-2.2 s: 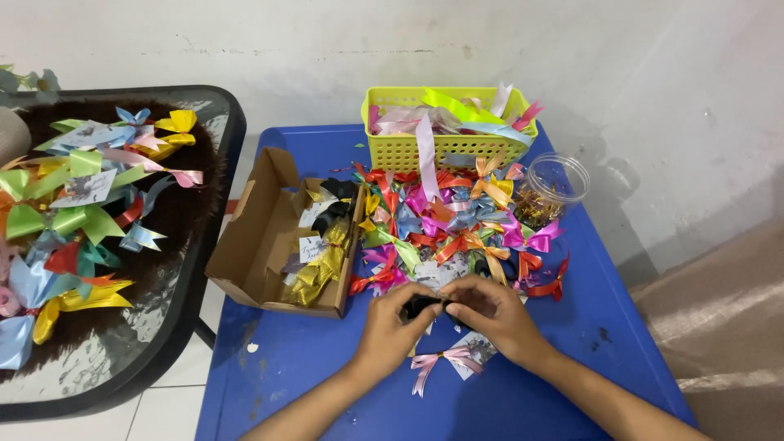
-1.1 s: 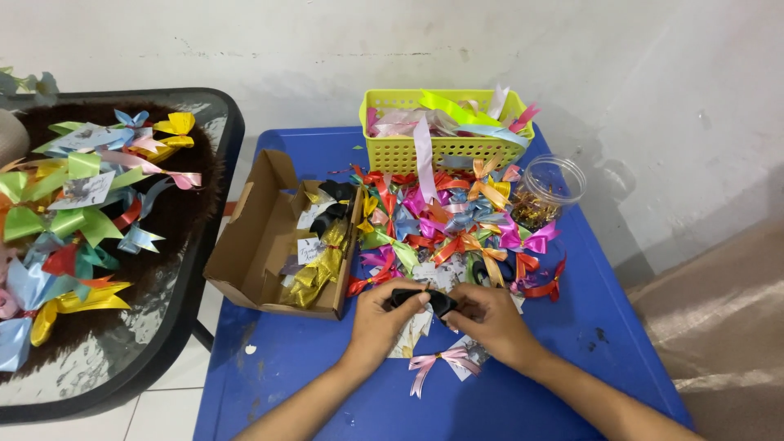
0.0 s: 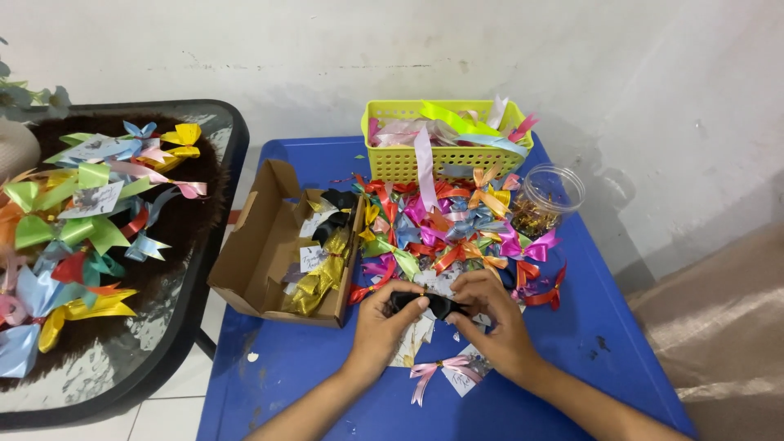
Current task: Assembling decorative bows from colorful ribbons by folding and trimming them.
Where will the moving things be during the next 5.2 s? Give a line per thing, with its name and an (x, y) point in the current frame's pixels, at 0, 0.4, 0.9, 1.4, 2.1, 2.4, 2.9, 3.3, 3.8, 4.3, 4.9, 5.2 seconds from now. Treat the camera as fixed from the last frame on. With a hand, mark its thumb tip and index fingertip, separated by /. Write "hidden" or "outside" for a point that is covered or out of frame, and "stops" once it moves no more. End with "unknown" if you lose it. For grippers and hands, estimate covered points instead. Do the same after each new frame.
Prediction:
black ribbon bow: (428, 303) (424, 302) (430, 310) (432, 314) (410, 298) (408, 295) (404, 291) stops
left hand: (425, 301)/(424, 295) (425, 303)/(422, 294) (433, 311)/(429, 303) (430, 307)/(426, 304) (413, 294)/(410, 288) (410, 295)/(407, 283) (405, 290)/(404, 280) stops
right hand: (450, 313)/(456, 300) (446, 318)/(454, 302) (452, 315)/(444, 307) (435, 327)/(435, 324) (472, 290)/(465, 287) (460, 306)/(452, 302) (427, 341)/(425, 335) (412, 354)/(416, 320) (401, 363)/(404, 309) (425, 321)/(425, 312) (451, 290)/(449, 284) (459, 283)/(456, 273)

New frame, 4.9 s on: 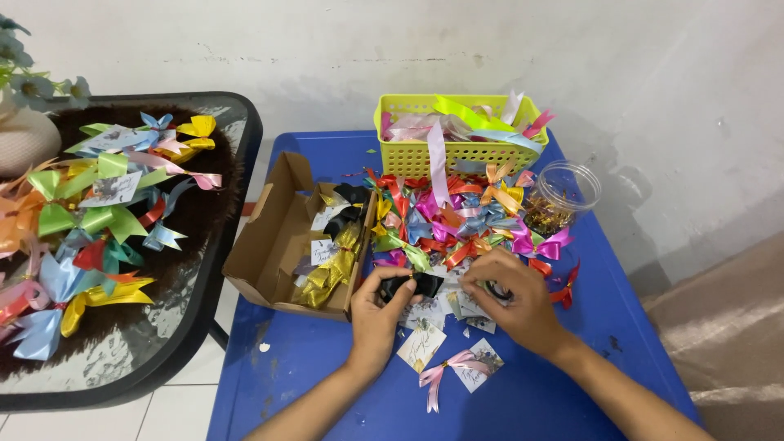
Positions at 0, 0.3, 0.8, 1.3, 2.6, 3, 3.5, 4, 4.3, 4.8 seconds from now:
black ribbon bow: (412, 285) (413, 285) (413, 285) (412, 285) (425, 293) (436, 306) (434, 306) (432, 305) (433, 302) (440, 301)
cream paper gift tag: (421, 347) (421, 347) (421, 347) (417, 351) (457, 282) (449, 284) (446, 283) (439, 279) (442, 288) (444, 285)
left hand: (412, 283)/(411, 274) (413, 283)/(412, 274) (412, 283)/(410, 274) (412, 281)/(411, 273) (426, 293)/(425, 282) (442, 304)/(439, 296) (441, 302)/(432, 297) (438, 300)/(427, 290) (439, 299)/(438, 283) (441, 301)/(439, 284)
right hand: (463, 287)/(461, 282) (470, 280)/(467, 270) (465, 277)/(459, 258) (428, 360)/(439, 335) (483, 266)/(480, 256) (468, 286)/(460, 279) (462, 293)/(463, 291) (454, 297)/(452, 297) (454, 297)/(445, 292) (450, 300)/(449, 277)

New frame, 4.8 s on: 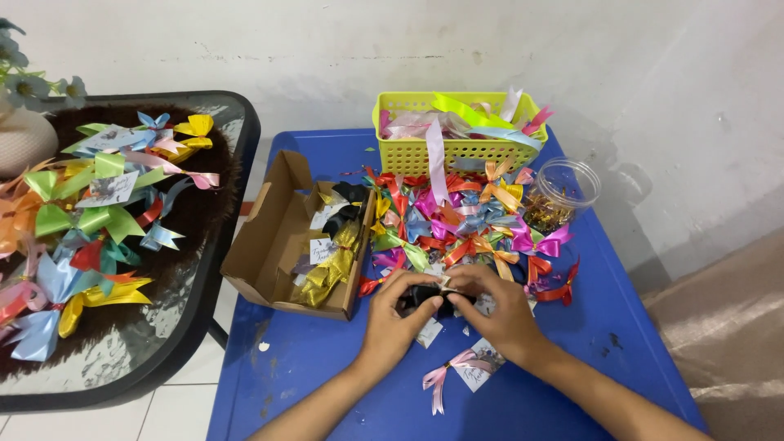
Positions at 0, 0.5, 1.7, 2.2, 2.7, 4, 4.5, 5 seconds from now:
black ribbon bow: (439, 299) (441, 297) (444, 302) stops
cream paper gift tag: (442, 283) (442, 285) (441, 321) (442, 322) (444, 324) (451, 328) (450, 331) (438, 325)
left hand: (440, 299)/(437, 282) (438, 298)/(434, 287) (446, 306)/(440, 287) (446, 306)/(441, 289) (447, 306)/(433, 289) (453, 314)/(440, 296) (455, 316)/(447, 298) (444, 301)/(441, 294)
right hand: (449, 298)/(447, 275) (446, 304)/(445, 277) (452, 291)/(442, 285) (453, 290)/(446, 288) (450, 291)/(446, 289) (453, 298)/(445, 300) (448, 306)/(451, 305) (451, 295)/(446, 282)

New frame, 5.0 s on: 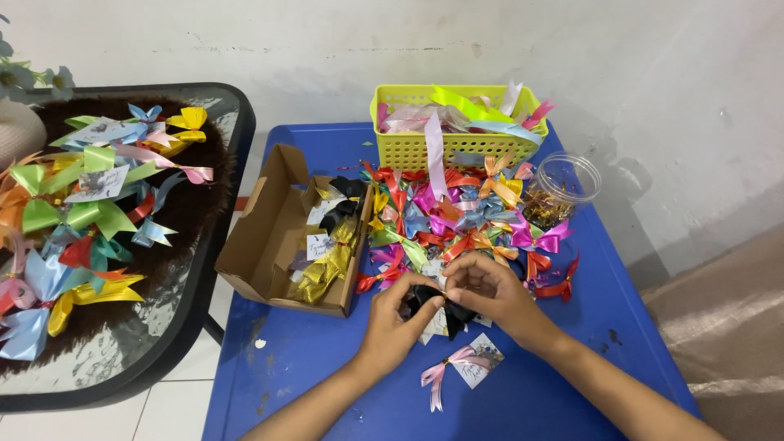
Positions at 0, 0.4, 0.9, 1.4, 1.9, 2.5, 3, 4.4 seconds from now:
black ribbon bow: (443, 304) (451, 297) (449, 267) (419, 259) (327, 222) (335, 239) hidden (330, 238)
cream paper gift tag: (436, 322) (436, 310) (431, 267) (401, 254) (311, 212) (324, 239) hidden hidden
left hand: (443, 298)/(439, 290) (430, 288)/(433, 287) (422, 282)/(422, 273) (396, 259)/(394, 250) (302, 218)/(291, 182) (311, 237)/(316, 219) (375, 257)/(354, 224) (347, 223)/(350, 189)
right hand: (450, 291)/(444, 278) (452, 291)/(458, 279) (463, 274)/(465, 264) (454, 278)/(444, 279) (443, 292)/(435, 295) (440, 296)/(433, 297) (439, 296)/(431, 297) (437, 300)/(426, 302)

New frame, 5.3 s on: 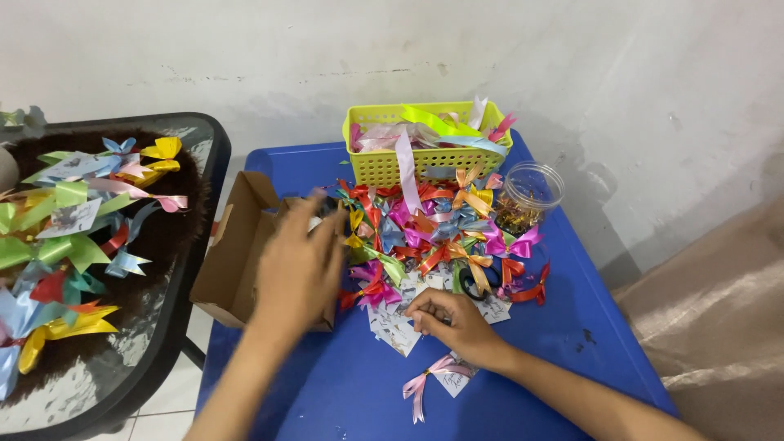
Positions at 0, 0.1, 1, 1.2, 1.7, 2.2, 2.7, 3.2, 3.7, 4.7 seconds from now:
pale lilac ribbon strip: (405, 170) (405, 170) (405, 170) (405, 170) (399, 177) (405, 330) (437, 304) (429, 274) (435, 311) (432, 318)
left hand: (339, 238)/(341, 210) (389, 275)/(402, 261) (426, 341)/(438, 343) (426, 344)/(440, 346) (429, 340)/(441, 343) (430, 343)/(425, 302) (428, 324)/(427, 298) (410, 306)/(422, 306) (386, 300)/(413, 291) (404, 306)/(417, 286)
right hand: (414, 314)/(405, 316) (415, 311)/(407, 314) (447, 248)/(437, 245) (425, 203)/(415, 203) (407, 184)/(392, 181) (420, 330)/(414, 339) (474, 271)/(473, 275) (483, 255)/(477, 227) (469, 272)/(475, 279) (444, 327)/(432, 329)

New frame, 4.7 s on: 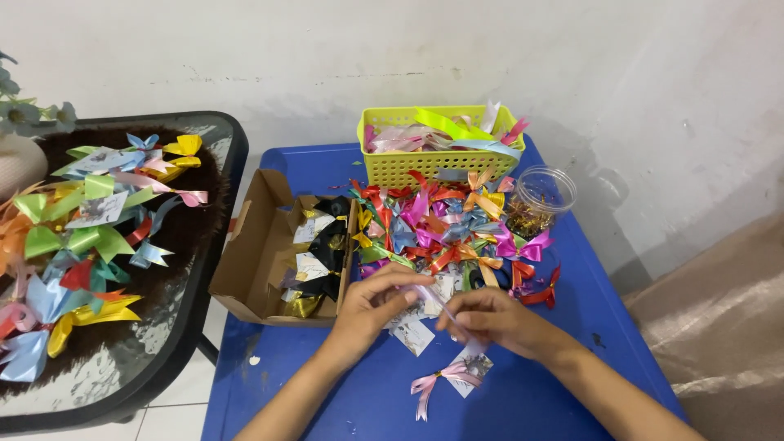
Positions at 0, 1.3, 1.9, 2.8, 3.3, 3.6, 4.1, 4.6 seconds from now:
pale lilac ribbon strip: (443, 311) (412, 269) (444, 276) (439, 299) (433, 293) (433, 294) (434, 299) (434, 307)
left hand: (417, 298)/(430, 278) (368, 262)/(374, 260) (425, 306)/(419, 297) (444, 311)/(431, 299) (437, 310)/(436, 292) (435, 310)/(439, 290) (429, 305)/(427, 314) (414, 296)/(438, 294)
right hand: (456, 320)/(444, 322) (453, 308)/(450, 304) (462, 291)/(463, 289) (440, 314)/(435, 296) (441, 316)/(439, 298) (441, 312)/(434, 303) (446, 303)/(447, 299) (439, 317)/(440, 319)

